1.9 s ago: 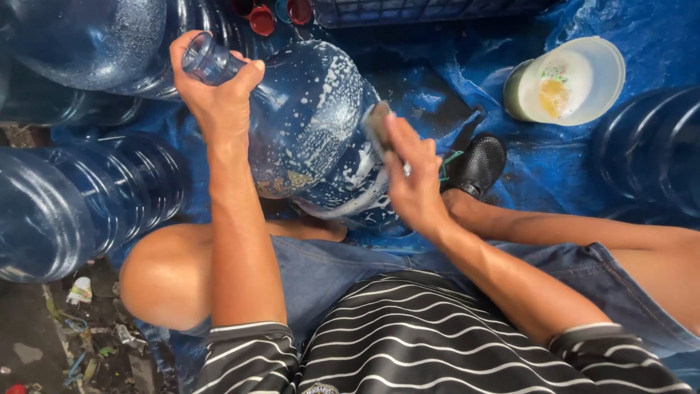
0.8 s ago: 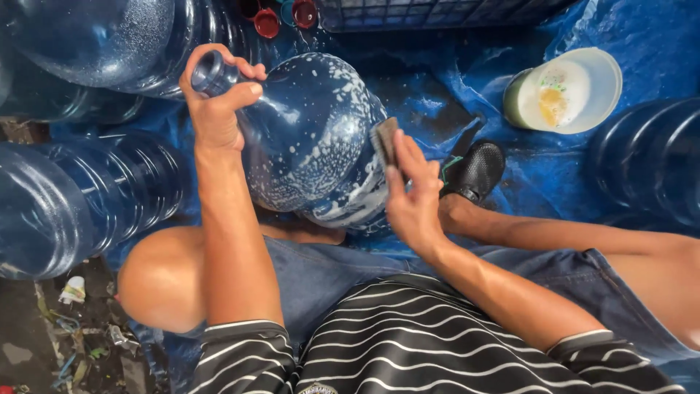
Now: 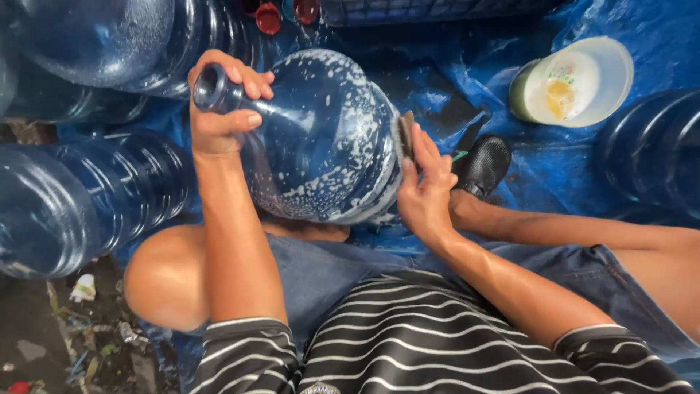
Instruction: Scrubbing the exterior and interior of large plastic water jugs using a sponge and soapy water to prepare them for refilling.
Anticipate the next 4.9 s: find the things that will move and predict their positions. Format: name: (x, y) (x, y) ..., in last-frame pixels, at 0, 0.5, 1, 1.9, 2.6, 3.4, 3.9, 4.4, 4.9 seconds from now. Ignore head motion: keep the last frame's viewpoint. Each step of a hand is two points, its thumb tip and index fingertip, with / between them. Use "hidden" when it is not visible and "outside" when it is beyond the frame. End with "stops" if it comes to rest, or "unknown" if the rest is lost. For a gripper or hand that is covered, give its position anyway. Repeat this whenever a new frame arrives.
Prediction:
small dark scrubbing sponge: (405, 136) (412, 134) (400, 123) (372, 175) (396, 144) (409, 169) (419, 141) (398, 137) (398, 178)
left hand: (256, 121)/(232, 80) (244, 66)/(210, 46) (246, 73)/(220, 47) (246, 73)/(223, 47) (260, 99)/(238, 64) (257, 129)/(238, 92) (266, 75)/(240, 56) (271, 94)/(249, 61) (269, 99)/(247, 69)
right hand: (409, 167)/(413, 127) (419, 157)/(419, 127) (404, 154)/(406, 118) (382, 201)/(377, 168) (399, 175)/(405, 139) (416, 195)/(415, 163) (422, 166)/(427, 136) (403, 170)/(407, 136) (408, 202)/(404, 175)

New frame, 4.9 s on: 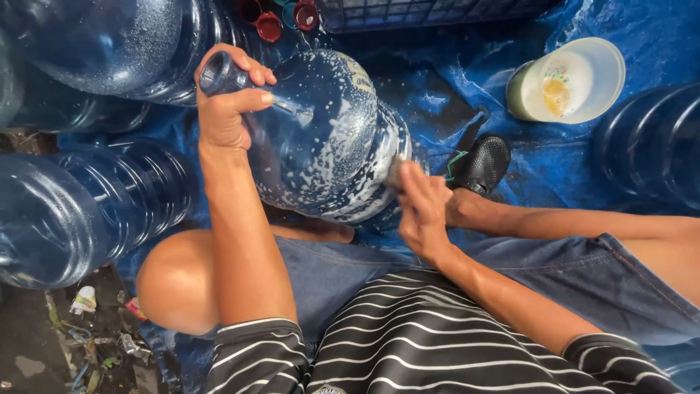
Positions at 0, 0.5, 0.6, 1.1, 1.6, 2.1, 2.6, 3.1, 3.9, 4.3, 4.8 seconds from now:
large blue plastic water jug: (317, 136) (322, 147) (320, 140) (308, 128) (309, 131) (310, 130) (315, 131) (314, 127) (317, 138) (320, 123) (329, 113)
small dark scrubbing sponge: (396, 174) (414, 137) (412, 140) (398, 159) (404, 122) (392, 162) (408, 130) (386, 163) (412, 145) (578, 57) (575, 73)
left hand: (265, 100)/(242, 70) (261, 135)/(240, 96) (256, 115)/(242, 76) (236, 69)/(211, 46) (244, 100)/(218, 68) (234, 54)/(206, 21) (243, 77)/(221, 51) (231, 93)/(207, 63) (231, 119)/(214, 87) (241, 69)/(200, 30) (223, 71)/(192, 57)
right hand: (407, 198)/(401, 171) (420, 161)/(422, 133) (417, 169)/(419, 135) (405, 186)/(402, 153) (411, 149)/(410, 114) (405, 190)/(398, 157) (412, 154)/(413, 124) (400, 189)/(389, 157) (426, 170)/(419, 136) (589, 70)/(594, 56) (579, 88)/(604, 77)

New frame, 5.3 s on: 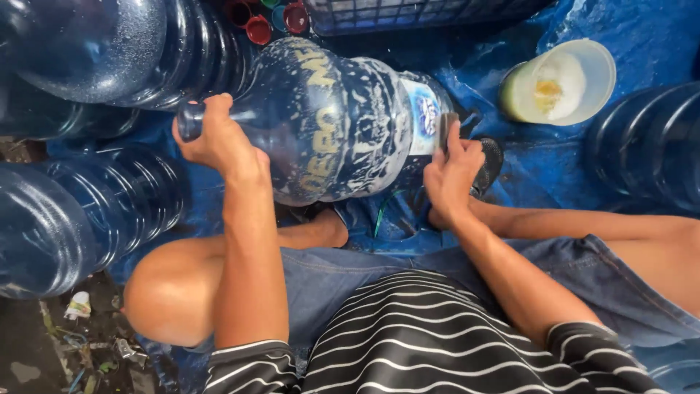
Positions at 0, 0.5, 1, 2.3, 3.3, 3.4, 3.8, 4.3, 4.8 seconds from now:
large blue plastic water jug: (326, 123) (336, 140) (342, 150) (289, 146) (301, 135) (303, 136) (301, 139) (301, 143) (299, 126)
small dark scrubbing sponge: (447, 134) (438, 117) (419, 109) (383, 166) (385, 168) (387, 166) (390, 177) (408, 146) (391, 160)
left hand: (223, 94)/(192, 100) (242, 107)/(210, 111) (254, 123)/(227, 121) (193, 83)/(150, 89) (199, 83)/(157, 91) (202, 85)/(157, 93) (200, 82)/(160, 88) (212, 90)/(174, 82) (212, 97)/(174, 79)
right hand: (438, 151)/(452, 119) (434, 132)/(437, 107) (422, 127)/(422, 99) (393, 186)/(381, 162) (374, 187)/(394, 156) (375, 181)/(395, 152) (388, 198)/(390, 171) (411, 167)/(413, 140) (390, 180)/(391, 151)

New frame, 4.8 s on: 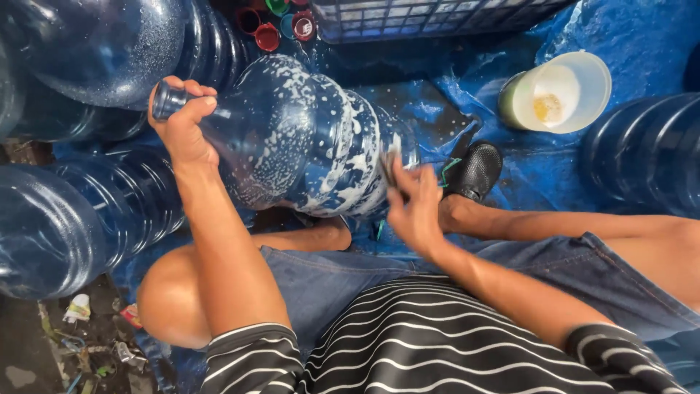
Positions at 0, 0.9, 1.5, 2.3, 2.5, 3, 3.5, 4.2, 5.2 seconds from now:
large blue plastic water jug: (301, 137) (300, 141) (297, 137) (296, 145) (299, 141) (299, 149) (304, 151) (296, 143) (291, 145)
small dark scrubbing sponge: (389, 171) (388, 176) (394, 191) (396, 140) (388, 179) (402, 150) (392, 137) (399, 164) (377, 192)
left hand: (217, 108)/(180, 89) (203, 90)/(183, 81) (191, 101)/(159, 122) (203, 96)/(179, 85) (205, 103)/(177, 85) (219, 108)/(191, 85) (228, 111)/(201, 88) (224, 106)/(195, 79) (204, 94)/(170, 83)
right hand: (388, 191)/(390, 162) (387, 196)/(391, 164) (381, 207)/(404, 181) (407, 159)/(403, 132) (402, 203)/(390, 169) (412, 169)/(407, 138) (397, 147)/(392, 130) (402, 182)/(407, 154) (385, 216)/(381, 182)

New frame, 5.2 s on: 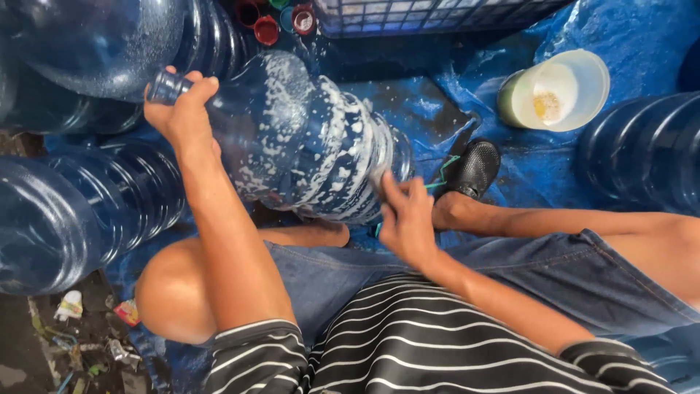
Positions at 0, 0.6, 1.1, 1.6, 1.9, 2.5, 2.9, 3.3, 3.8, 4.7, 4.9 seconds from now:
large blue plastic water jug: (293, 137) (292, 138) (304, 148) (301, 139) (301, 134) (308, 138) (375, 101) (467, 130) (442, 110) (393, 91) (398, 91)
small dark scrubbing sponge: (381, 185) (397, 148) (398, 134) (397, 131) (394, 157) (397, 124) (475, 89) (656, 7) (546, 7) (566, 103) (584, 108)
left hand: (206, 82)/(171, 70) (207, 85)/(171, 78) (221, 99)/(193, 87) (221, 101)/(195, 75) (220, 93)/(195, 70) (237, 100)/(215, 74) (206, 114)/(185, 94) (306, 114)/(320, 102) (301, 80)/(322, 78) (383, 94)/(354, 31) (391, 84)/(350, 22)
right hand: (389, 209)/(385, 174) (401, 172)/(399, 141) (407, 151)/(399, 124) (408, 147)/(398, 120) (388, 176)/(393, 159) (406, 142)/(403, 125) (530, 88)/(516, 86) (660, 52)/(641, 17) (558, 30)/(568, 2) (564, 105)/(581, 103) (600, 116)/(594, 86)

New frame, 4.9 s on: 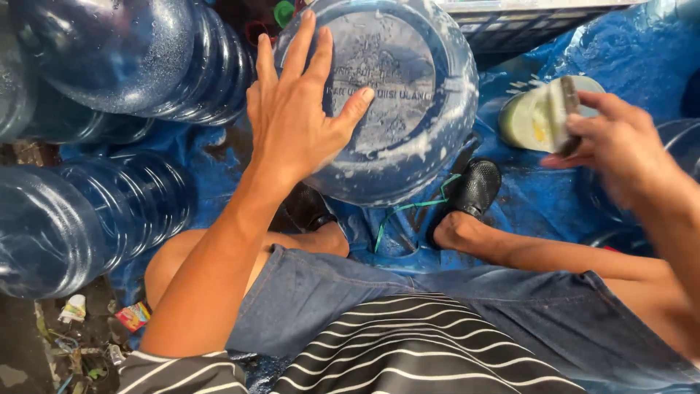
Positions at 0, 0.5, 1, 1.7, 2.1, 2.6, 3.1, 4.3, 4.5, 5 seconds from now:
large blue plastic water jug: (375, 101) (357, 94) (359, 97) (365, 92) (372, 92) (376, 98) (371, 97) (378, 107) (376, 111) (375, 114)
small dark scrubbing sponge: (562, 115) (414, 156) (390, 181) (392, 174) (396, 187) (459, 109) (392, 155) (485, 131) (461, 165) (414, 152)
left hand: (368, 95)/(326, 36) (346, 61)/(296, 28) (354, 63)/(301, 36) (370, 79)/(315, 33) (376, 95)/(331, 36) (382, 110)/(341, 43) (381, 102)/(339, 39) (376, 128)/(353, 51) (368, 136)/(363, 56) (393, 136)/(371, 54)
right hand: (576, 123)/(572, 94) (397, 185)/(431, 144) (397, 206)/(379, 180) (403, 185)/(400, 176) (404, 196)/(400, 188) (476, 144)/(460, 98) (421, 199)/(398, 146) (470, 158)/(501, 122) (464, 187)/(472, 159) (452, 178)/(422, 145)

